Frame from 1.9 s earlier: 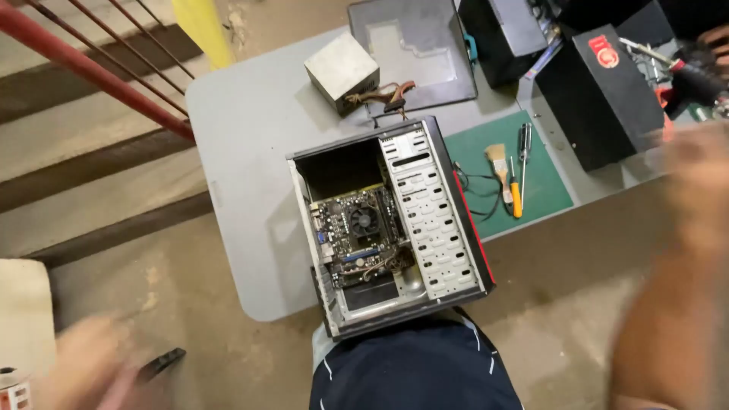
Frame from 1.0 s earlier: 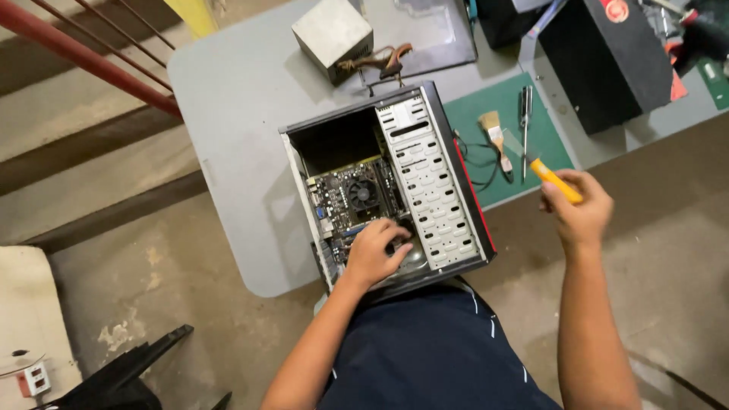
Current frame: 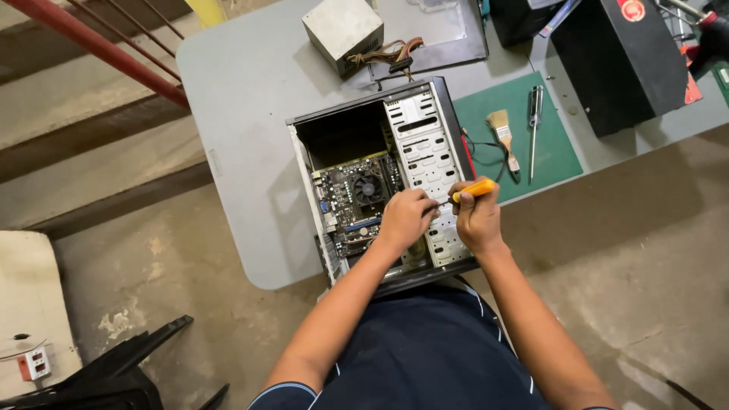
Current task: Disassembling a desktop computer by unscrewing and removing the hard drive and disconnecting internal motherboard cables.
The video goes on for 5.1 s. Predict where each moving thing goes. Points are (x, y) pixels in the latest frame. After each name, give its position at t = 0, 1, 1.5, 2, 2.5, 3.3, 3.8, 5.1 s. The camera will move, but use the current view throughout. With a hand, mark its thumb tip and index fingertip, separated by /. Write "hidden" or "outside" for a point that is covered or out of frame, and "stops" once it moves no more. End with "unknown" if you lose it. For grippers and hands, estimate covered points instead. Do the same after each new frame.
yellow-handled screwdriver: (469, 192) (474, 193) (454, 186) (437, 199) (439, 205) (450, 198) (453, 203) (444, 200)
left hand: (435, 211)/(435, 208) (417, 218)/(430, 194) (418, 219)/(430, 196) (417, 218)/(429, 197) (414, 217)/(427, 198) (415, 201)/(410, 203) (421, 203)/(413, 203) (423, 207)/(410, 205)
right hand: (462, 188)/(455, 190) (469, 193)/(457, 193) (445, 188)/(456, 180) (430, 204)/(469, 213) (434, 213)/(463, 210) (444, 206)/(470, 209) (449, 213)/(478, 206) (431, 208)/(456, 185)

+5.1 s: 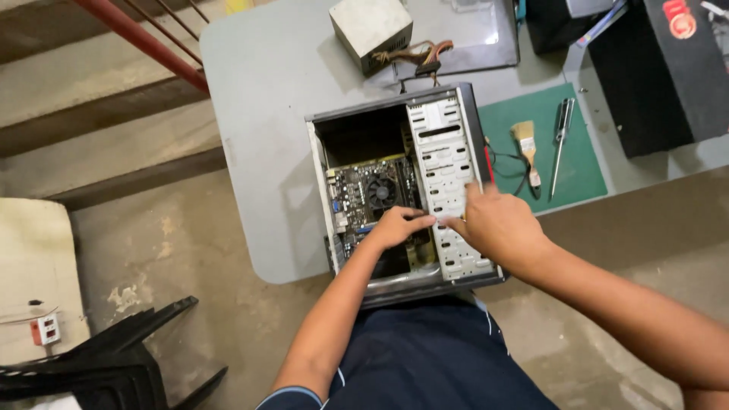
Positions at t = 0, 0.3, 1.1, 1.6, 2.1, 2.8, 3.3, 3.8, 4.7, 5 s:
yellow-handled screwdriver: (462, 219) hidden hidden (469, 213) (472, 217) (448, 225) (497, 214) (615, 132) (568, 197) (556, 200)
hard drive: hidden hidden hidden hidden hidden hidden hidden (427, 209) (410, 216) (401, 203)
left hand: (438, 219)/(425, 214) (437, 221)/(425, 219) (439, 218)/(426, 215) (439, 218)/(426, 213) (440, 220)/(428, 215) (438, 221)/(430, 216) (437, 218)/(428, 215) (435, 222)/(427, 210) (399, 226)/(395, 217) (387, 213)/(381, 205)
right hand: (446, 222)/(475, 200) (467, 230)/(468, 232) (473, 219)/(469, 217) (468, 234)/(471, 206) (480, 228)/(496, 214) (456, 235)/(455, 213) (490, 229)/(491, 210) (604, 155)/(613, 144) (542, 207)/(546, 205) (530, 208)/(528, 207)

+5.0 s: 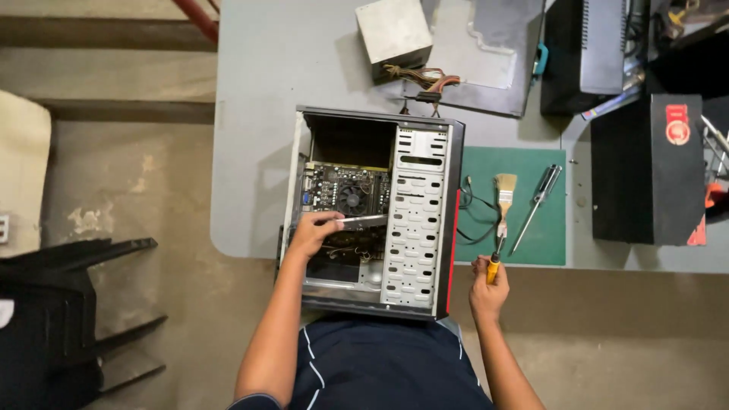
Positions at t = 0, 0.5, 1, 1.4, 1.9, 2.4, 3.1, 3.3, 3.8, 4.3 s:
yellow-handled screwdriver: (493, 266) (485, 280) (485, 290) (510, 327) (489, 380) (515, 293) (535, 237) (531, 233) stops
hard drive: (355, 222) (344, 231) (255, 130) (261, 67) (295, 65) stops
bundle of thin internal case wires: (347, 249) (347, 249) (347, 249) (347, 249) (347, 249) (347, 249) (347, 249) (347, 249) (370, 240) (351, 240)
left hand: (345, 225)/(343, 216) (347, 244)/(325, 224) (216, 129)/(224, 128) (236, 73)/(264, 82) (272, 75)/(300, 86) (270, 98)/(284, 115) (243, 234)/(253, 232) (299, 226)/(299, 227) (339, 227)/(337, 229) (335, 240)/(335, 242)
right hand: (481, 260)/(479, 259) (474, 272)/(472, 273) (477, 280)/(477, 278) (501, 317)/(498, 318) (483, 367)/(479, 368) (506, 288)/(510, 296) (543, 228)/(553, 237) (540, 245)/(549, 248) (436, 234)/(437, 232) (359, 248)/(357, 241)

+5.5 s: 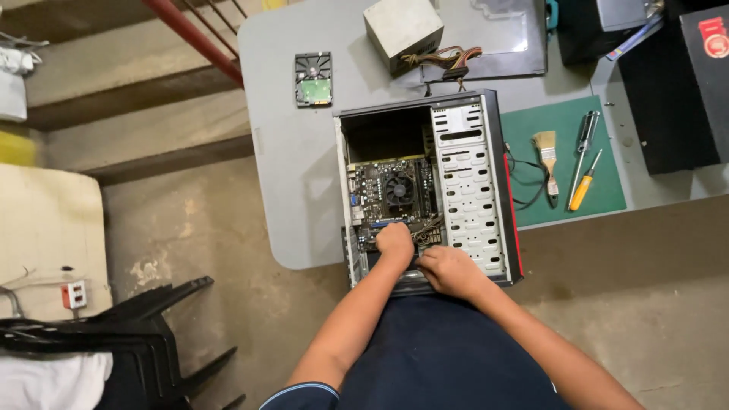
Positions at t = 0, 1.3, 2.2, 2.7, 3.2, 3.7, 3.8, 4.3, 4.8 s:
bundle of thin internal case wires: (425, 231) (427, 232) (420, 228) (417, 231) (420, 228) (418, 229) (418, 229) (423, 231) (409, 245)
left hand: (398, 237)/(400, 243) (402, 229)/(404, 235) (385, 235)/(385, 232) (390, 233)/(389, 231) (390, 230)/(389, 233) (388, 229)/(389, 234) (388, 230)/(389, 235) (393, 230)/(392, 233) (399, 266)/(398, 254)
right hand: (421, 268)/(424, 267) (424, 258)/(419, 250) (404, 244)/(405, 250) (407, 250)/(410, 255) (405, 248)/(410, 252) (402, 246)/(408, 251) (402, 246)/(407, 251) (406, 246)/(408, 252) (398, 208)/(412, 211)

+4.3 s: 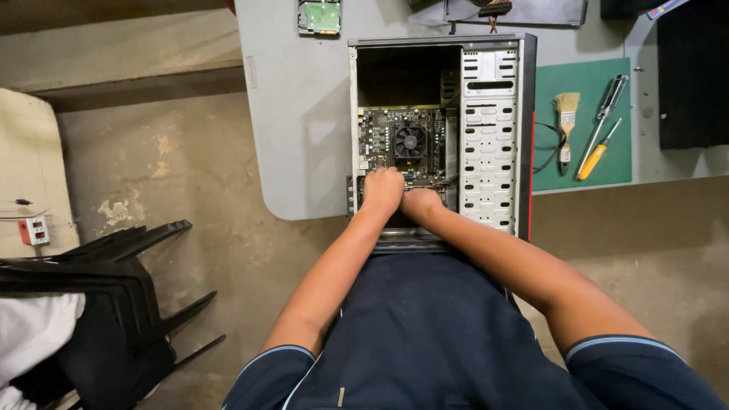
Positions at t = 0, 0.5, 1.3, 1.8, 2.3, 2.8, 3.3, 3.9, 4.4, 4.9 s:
bundle of thin internal case wires: (431, 184) (420, 198) (409, 191) (409, 192) (411, 191) (411, 189) (410, 182) (410, 182) (410, 182) (403, 195)
left hand: (397, 182)/(396, 184) (404, 219)/(403, 208) (402, 220)/(398, 209) (399, 219)/(396, 207) (397, 219)/(398, 208) (395, 217)/(397, 206) (399, 185)/(390, 177) (395, 115)/(395, 117) (321, 182)/(318, 173) (355, 192)/(337, 164)
right hand: (406, 200)/(408, 206) (412, 156)/(426, 162) (420, 106)/(423, 107) (406, 102)/(415, 98) (404, 106)/(431, 97) (411, 105)/(427, 101) (411, 109)/(425, 119) (409, 175)/(417, 154) (415, 228)/(417, 231) (410, 198)/(419, 192)

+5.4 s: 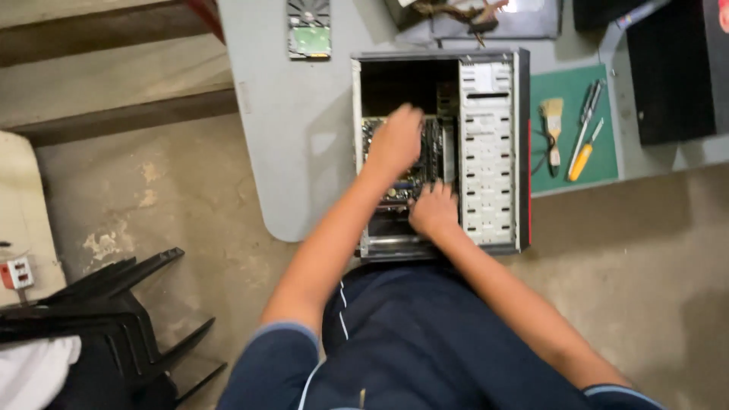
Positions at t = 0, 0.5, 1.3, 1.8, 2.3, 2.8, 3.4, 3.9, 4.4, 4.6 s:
bundle of thin internal case wires: (399, 206) (399, 206) (399, 206) (440, 187) (441, 204) (431, 215) stops
left hand: (419, 126)/(417, 124) (426, 118)/(423, 116) (400, 133)/(398, 130) (351, 213)/(353, 209) (346, 210)/(349, 206) (424, 236)/(425, 230) (337, 193)/(316, 177) (364, 179)/(352, 149) stops
right hand: (409, 201)/(428, 187) (411, 206)/(432, 183) (411, 221)/(417, 206) (402, 208)/(396, 198) (444, 217)/(447, 217) (434, 230)/(437, 233) (535, 194)/(540, 181) (508, 193)/(523, 186) stops

